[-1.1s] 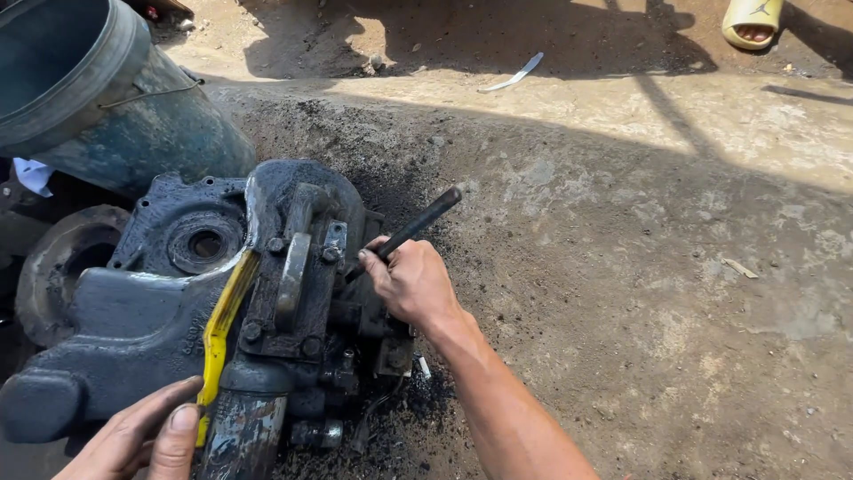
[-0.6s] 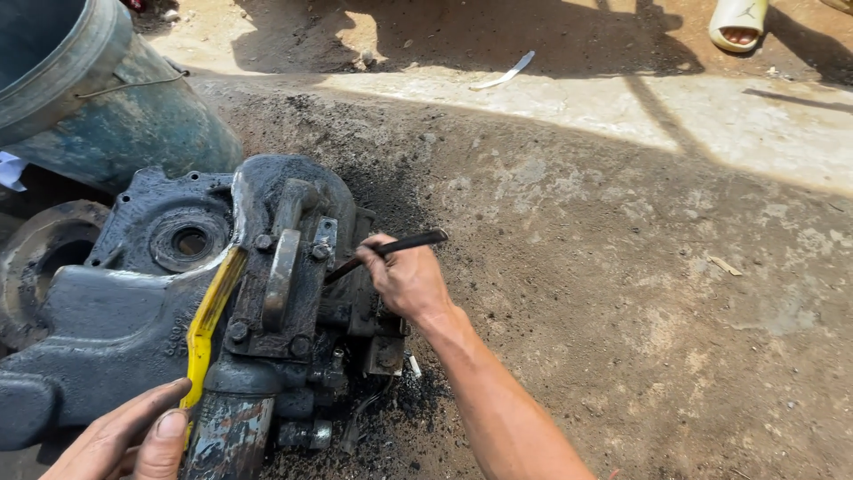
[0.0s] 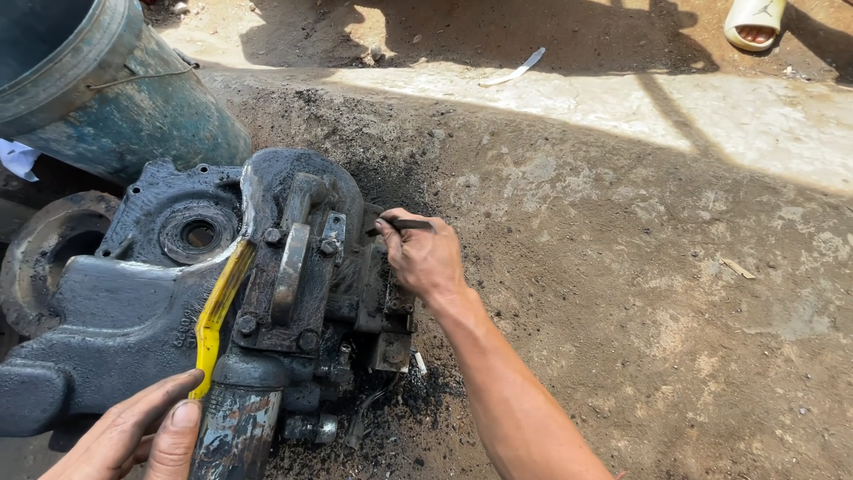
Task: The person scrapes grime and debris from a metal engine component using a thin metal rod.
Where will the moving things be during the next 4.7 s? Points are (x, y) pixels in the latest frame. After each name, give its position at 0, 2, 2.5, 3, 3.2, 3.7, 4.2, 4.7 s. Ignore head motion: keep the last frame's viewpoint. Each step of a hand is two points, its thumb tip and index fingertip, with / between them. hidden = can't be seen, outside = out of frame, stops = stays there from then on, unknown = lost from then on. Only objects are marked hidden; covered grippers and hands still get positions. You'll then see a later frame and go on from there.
thin metal rod (hacksaw blade): (397, 225) (380, 236) (381, 214) (381, 191) (397, 183) (430, 166) (409, 151) (379, 171)
right hand: (383, 230)/(379, 224) (358, 254)/(378, 272) unknown

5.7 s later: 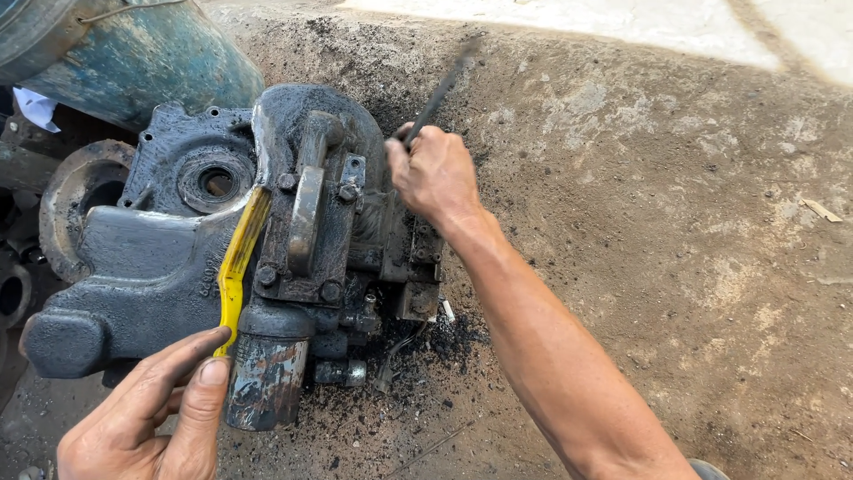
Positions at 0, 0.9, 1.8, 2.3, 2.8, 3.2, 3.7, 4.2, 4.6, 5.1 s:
thin metal rod (hacksaw blade): (426, 112) (460, 140) (444, 122) (487, 132) (492, 142) (502, 125) (479, 121) (458, 128) (411, 148) (433, 137)
right hand: (390, 143)/(390, 159) (411, 221)/(414, 231) (418, 156)/(414, 165) (429, 195)/(422, 199) (436, 201)/(425, 205) (442, 158)/(436, 166) (452, 150)/(452, 150) (438, 149)/(435, 149) (390, 203)/(386, 206) (404, 180)/(401, 185)

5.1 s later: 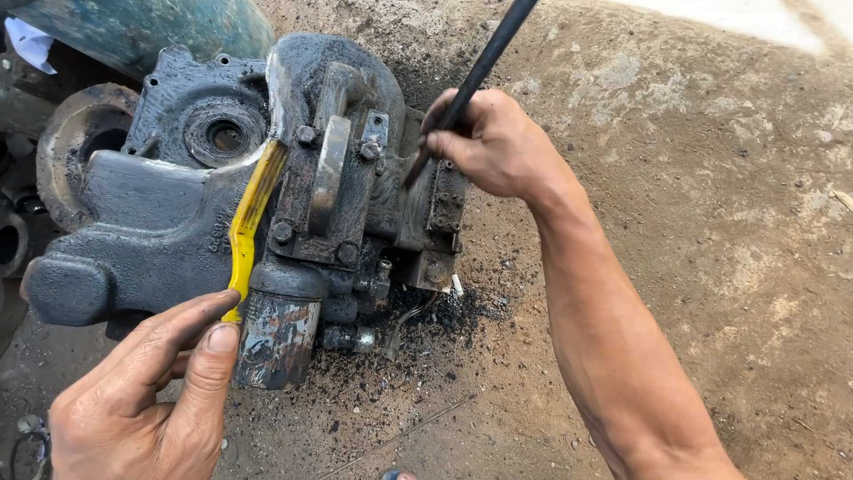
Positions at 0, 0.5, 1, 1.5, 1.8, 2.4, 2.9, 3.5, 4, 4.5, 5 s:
thin metal rod (hacksaw blade): (465, 93) (519, 177) (452, 228) (448, 242) (447, 211) (426, 237) (404, 194) (464, 152) (614, 285) (528, 309) (544, 311)
left hand: (224, 322)/(227, 297) (235, 311)/(241, 287) (266, 298)/(271, 274) (267, 307)/(269, 283) (264, 308)/(268, 283) (270, 312)/(275, 287) (251, 320)/(256, 298) (271, 313)/(272, 291) (294, 298)/(298, 264) (296, 322)/(301, 295) (272, 327)/(277, 300)
right hand: (430, 140)/(427, 145) (413, 225)/(398, 212) (398, 241)/(381, 230) (417, 253)/(395, 254) (405, 261)/(388, 256) (407, 253)/(391, 250) (394, 227)/(388, 234) (436, 215)/(440, 238) (526, 273)/(516, 270) (504, 298)/(498, 306) (525, 294)/(517, 306)

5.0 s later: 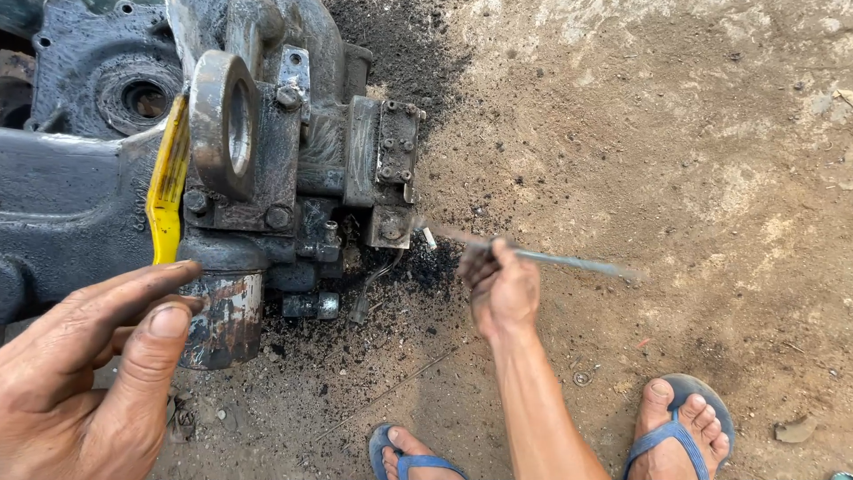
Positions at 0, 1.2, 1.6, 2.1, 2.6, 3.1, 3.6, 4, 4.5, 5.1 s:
thin metal rod (hacksaw blade): (522, 253) (559, 225) (534, 228) (544, 245) (551, 236) (529, 230) (556, 242) (561, 250) (563, 229) (546, 235)
left hand: (174, 298)/(183, 267) (147, 308)/(160, 273) (156, 316)/(165, 282) (136, 321)/(153, 284) (134, 320)/(158, 282) (160, 309)/(176, 278) (143, 313)/(162, 281) (155, 300)/(173, 273) (154, 297)/(173, 270) (162, 302)/(179, 275)
right hand: (502, 238)/(492, 250) (496, 216)/(490, 211) (479, 215)/(473, 214) (498, 226)/(488, 225) (520, 216)/(507, 220) (483, 218)/(470, 221) (510, 230)/(498, 231) (503, 240)/(492, 241) (504, 222)/(492, 224) (486, 224)/(482, 216)

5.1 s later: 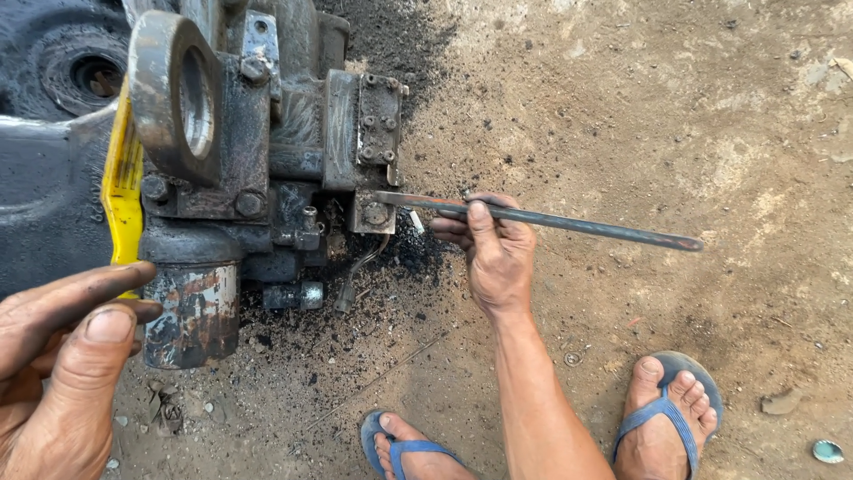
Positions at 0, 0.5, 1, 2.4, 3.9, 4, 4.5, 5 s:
thin metal rod (hacksaw blade): (536, 219) (530, 169) (535, 173) (500, 273) (512, 235) (507, 224) (504, 239) (518, 241)
left hand: (113, 306)/(134, 274) (84, 320)/(116, 283) (107, 317)/(128, 281) (149, 301)/(164, 268) (146, 304)/(160, 272) (149, 302)/(160, 267) (142, 309)/(154, 276) (145, 303)/(156, 271)
right hand: (473, 209)/(469, 200) (469, 176)/(459, 170) (452, 198)/(448, 199) (450, 249)/(447, 249) (479, 221)/(472, 227) (472, 207)/(467, 215) (474, 219)/(471, 220) (486, 211)/(486, 232)

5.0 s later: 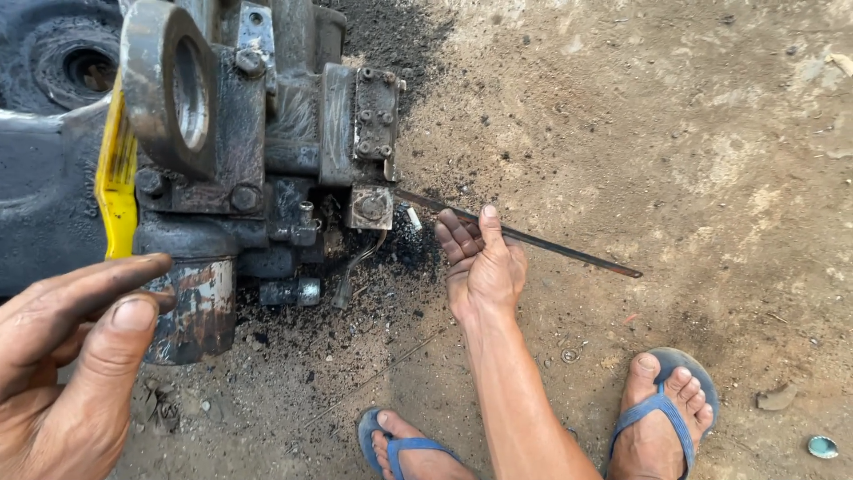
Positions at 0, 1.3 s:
thin metal rod (hacksaw blade): (517, 236) (493, 232)
left hand: (140, 294)/(152, 262) (160, 298)/(174, 266)
right hand: (486, 205)/(486, 227) (444, 213)/(450, 210)

